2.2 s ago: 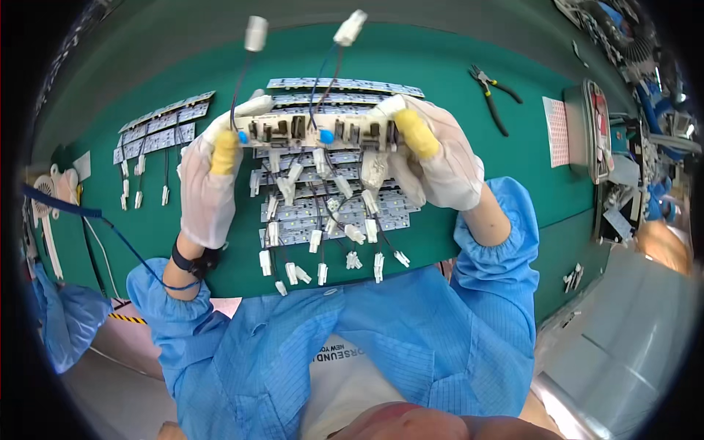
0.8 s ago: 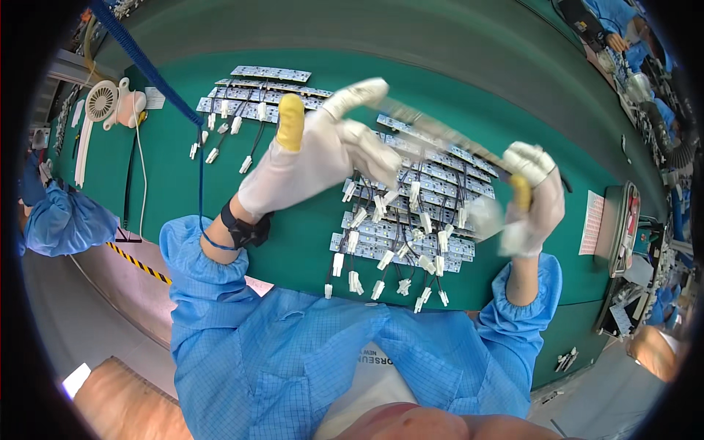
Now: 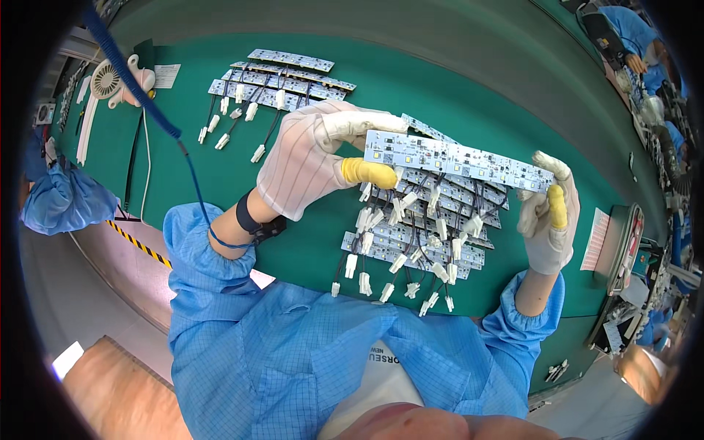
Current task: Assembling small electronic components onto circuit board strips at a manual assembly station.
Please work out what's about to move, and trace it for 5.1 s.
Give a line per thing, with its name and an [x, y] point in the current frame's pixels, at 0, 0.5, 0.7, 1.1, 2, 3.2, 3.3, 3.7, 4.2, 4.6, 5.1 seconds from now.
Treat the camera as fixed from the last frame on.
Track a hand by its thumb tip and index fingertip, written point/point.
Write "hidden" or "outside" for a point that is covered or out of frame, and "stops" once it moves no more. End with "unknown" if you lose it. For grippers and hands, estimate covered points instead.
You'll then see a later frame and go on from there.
long white LED circuit strip: [459, 161] [460, 163] [460, 162] [458, 163] [448, 154] [453, 153] [452, 148] [455, 149] [457, 148] [453, 150] [453, 144]
left hand: [390, 186]/[396, 126] [389, 175]/[387, 109] [384, 176]/[382, 111] [381, 155]/[375, 87] [374, 132]/[368, 82] [389, 155]/[390, 107] [386, 146]/[387, 101] [381, 123]/[382, 94] [369, 151]/[390, 110] [358, 115]/[377, 99] [366, 115]/[374, 98]
right hand: [557, 186]/[539, 158] [555, 200]/[545, 168] [554, 200]/[539, 172] [544, 203]/[552, 171] [537, 207]/[535, 168] [530, 194]/[529, 168] [529, 196]/[535, 177] [529, 206]/[536, 176] [552, 171]/[530, 154] [552, 199]/[525, 183] [519, 200]/[534, 160]

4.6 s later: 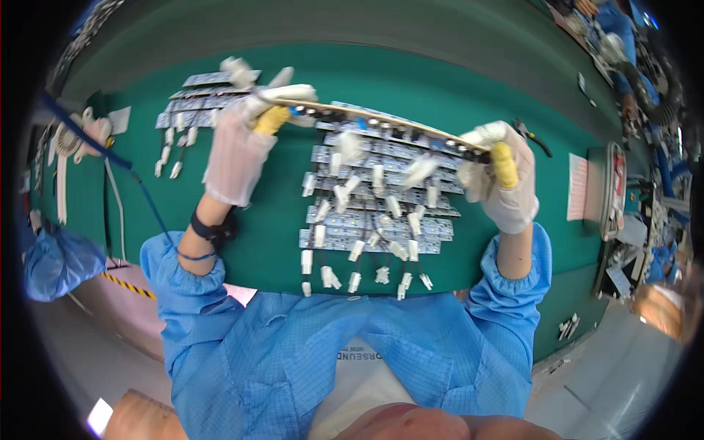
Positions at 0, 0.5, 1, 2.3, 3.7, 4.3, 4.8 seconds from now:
long white LED circuit strip: [383, 123] [383, 117] [253, 62] hidden hidden hidden hidden
bunch of white circuit strips with leads: [200, 106] [200, 106] [200, 106] outside [140, 30] stops
left hand: [284, 114]/[301, 94] [285, 112]/[296, 93] [201, 43]/[216, 46] outside [406, 209]/[380, 211] [408, 208]/[377, 214] [433, 247]/[428, 238]
right hand: [502, 146]/[472, 138] [475, 159]/[477, 112] [482, 117]/[466, 98] [497, 121]/[487, 108] [388, 133]/[378, 88] [387, 122]/[435, 23] [654, 225]/outside

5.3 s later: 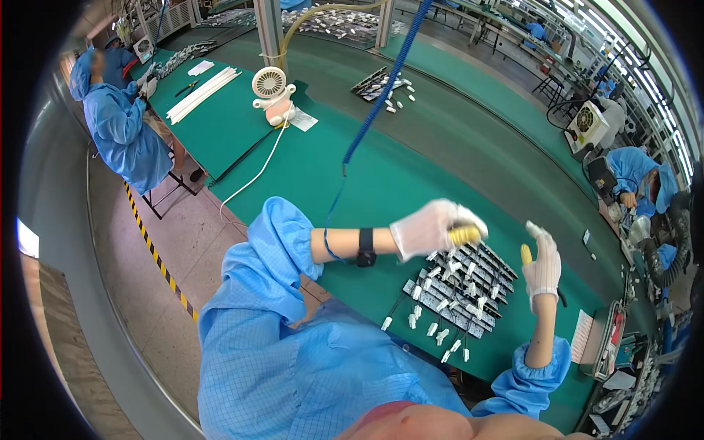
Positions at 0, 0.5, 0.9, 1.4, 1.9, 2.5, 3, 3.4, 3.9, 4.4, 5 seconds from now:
long white LED circuit strip: [492, 253] [475, 250] [474, 244] [480, 235] [480, 242] [480, 247] [479, 243] [476, 235] [469, 253] [471, 250] [479, 226]
black and yellow cutting pliers: [561, 297] [561, 297] [561, 297] [561, 297] [561, 297] [561, 297] [561, 297] [561, 297] [481, 230] [507, 231] hidden
left hand: [478, 242]/[480, 234] [453, 243]/[454, 238] [448, 218]/[449, 195] [452, 214]/[453, 211] [449, 233]/[453, 199] [445, 244]/[451, 216] [450, 233]/[449, 214] [446, 217]/[446, 213] [449, 240]/[445, 237] [449, 233]/[441, 235] [443, 200]/[446, 201]
right hand: [526, 248]/[532, 224] [495, 258]/[489, 247] [512, 261]/[507, 255] [508, 255]/[522, 236] [529, 258]/[526, 245] [535, 259]/[529, 251] [535, 259]/[530, 251] [543, 300]/[561, 279] [479, 255]/[495, 227] [505, 251]/[514, 237] [538, 243]/[521, 236]

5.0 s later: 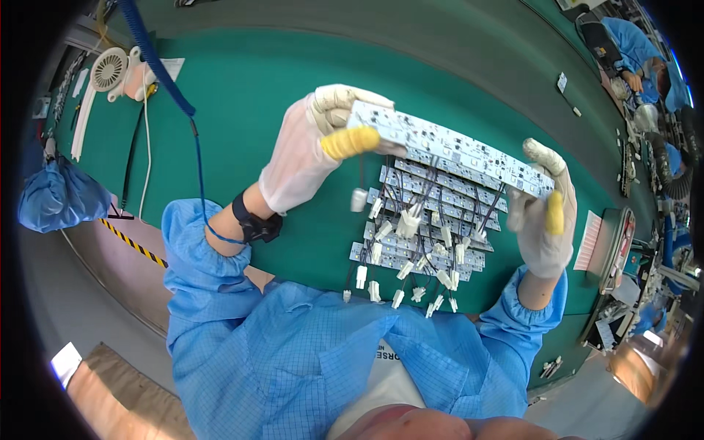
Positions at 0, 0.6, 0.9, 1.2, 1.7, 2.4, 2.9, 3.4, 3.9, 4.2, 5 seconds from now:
long white LED circuit strip: [454, 147] [459, 171] [453, 168] [446, 169] [443, 167] [434, 164] [435, 153] [450, 155] [444, 153] [448, 154] [436, 153]
left hand: [369, 129]/[385, 113] [388, 194]/[391, 136] [384, 179]/[379, 121] [373, 169]/[371, 106] [372, 154]/[369, 106] [365, 133]/[358, 87] [370, 127]/[362, 90] [392, 176]/[397, 115] [383, 162]/[382, 111] [391, 162]/[392, 115] [368, 169]/[381, 96]
right hand: [557, 187]/[524, 149] [535, 196]/[531, 174] [545, 205]/[531, 176] [537, 204]/[540, 169] [540, 208]/[529, 177] [541, 221]/[532, 175] [537, 207]/[529, 166] [535, 195]/[523, 168] [532, 202]/[525, 169] [531, 195]/[524, 168] [533, 183]/[511, 159]

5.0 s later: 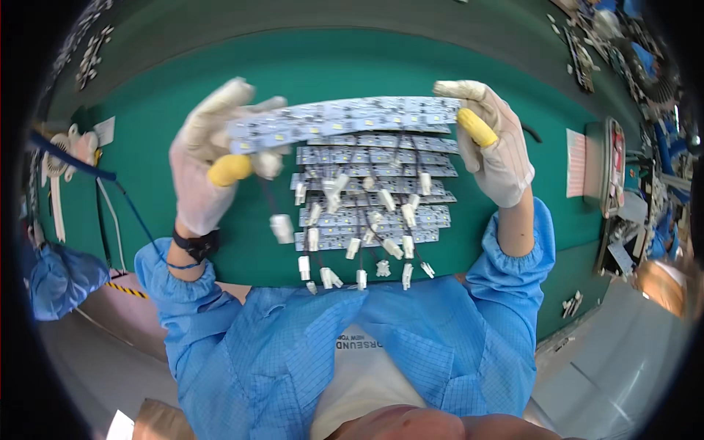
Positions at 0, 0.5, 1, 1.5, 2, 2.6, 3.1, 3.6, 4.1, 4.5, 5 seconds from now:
long white LED circuit strip: [345, 117] [359, 108] [353, 103] [187, 112] stops
short white LED circuit board with one lead: outside outside outside outside outside [300, 234] [371, 164] [362, 168] [364, 171] stops
left hand: [239, 168]/[250, 87] [240, 110]/[253, 89] [243, 93]/[274, 80] [139, 106]/[125, 93] [227, 118]/[212, 85] [372, 191]/[378, 124] [348, 179]/[345, 127] [343, 194]/[340, 137] [340, 201]/[339, 137] [339, 201]/[339, 139] [342, 194]/[337, 134]
right hand: [465, 111]/[439, 94] [467, 122]/[450, 114] [455, 132]/[443, 87] [436, 5]/outside outside [390, 146]/[401, 123] [395, 162]/[383, 120] [393, 179]/[386, 129] [393, 182]/[386, 133] [399, 185]/[384, 136] [397, 181]/[390, 132]

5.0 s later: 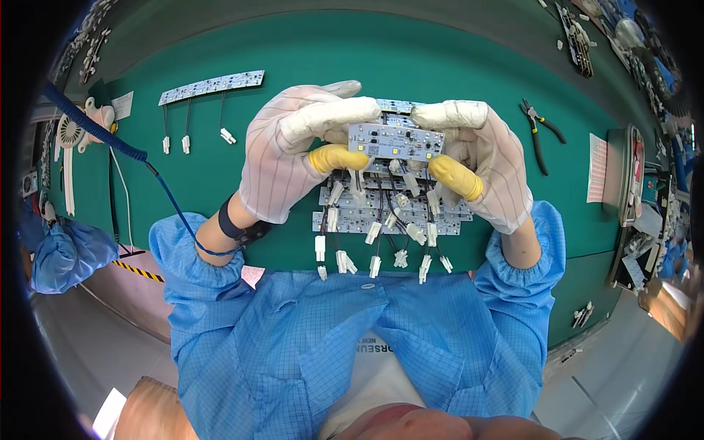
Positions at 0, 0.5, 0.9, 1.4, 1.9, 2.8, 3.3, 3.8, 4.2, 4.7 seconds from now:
short white LED circuit board with one lead: [396, 143] [392, 139] [394, 139] [390, 138] [221, 55] [200, 75] stops
bunch of stacked circuit strips with leads: [576, 42] [576, 42] [576, 42] [576, 42] [576, 42] [547, 10] [429, 62] [428, 63] [424, 71] [424, 71]
long white LED circuit strip: hidden hidden hidden hidden hidden hidden hidden hidden [478, 17] [390, 106]
left hand: [369, 172]/[368, 109] [367, 159]/[364, 100] [368, 171]/[367, 110] [351, 134]/[355, 142] [197, 62]/[208, 43] [338, 132]/[357, 120] [339, 111]/[361, 92] [333, 115]/[343, 86] [296, 84]/[327, 54] [335, 124]/[337, 81]
right hand: [427, 163]/[423, 112] [431, 172]/[424, 108] [435, 153]/[424, 107] [423, 150]/[420, 130] [443, 136]/[434, 101] [547, 35]/[552, 28] [478, 103]/[455, 75] [487, 79]/[475, 55] [528, 86]/[524, 58] [494, 118]/[484, 89]

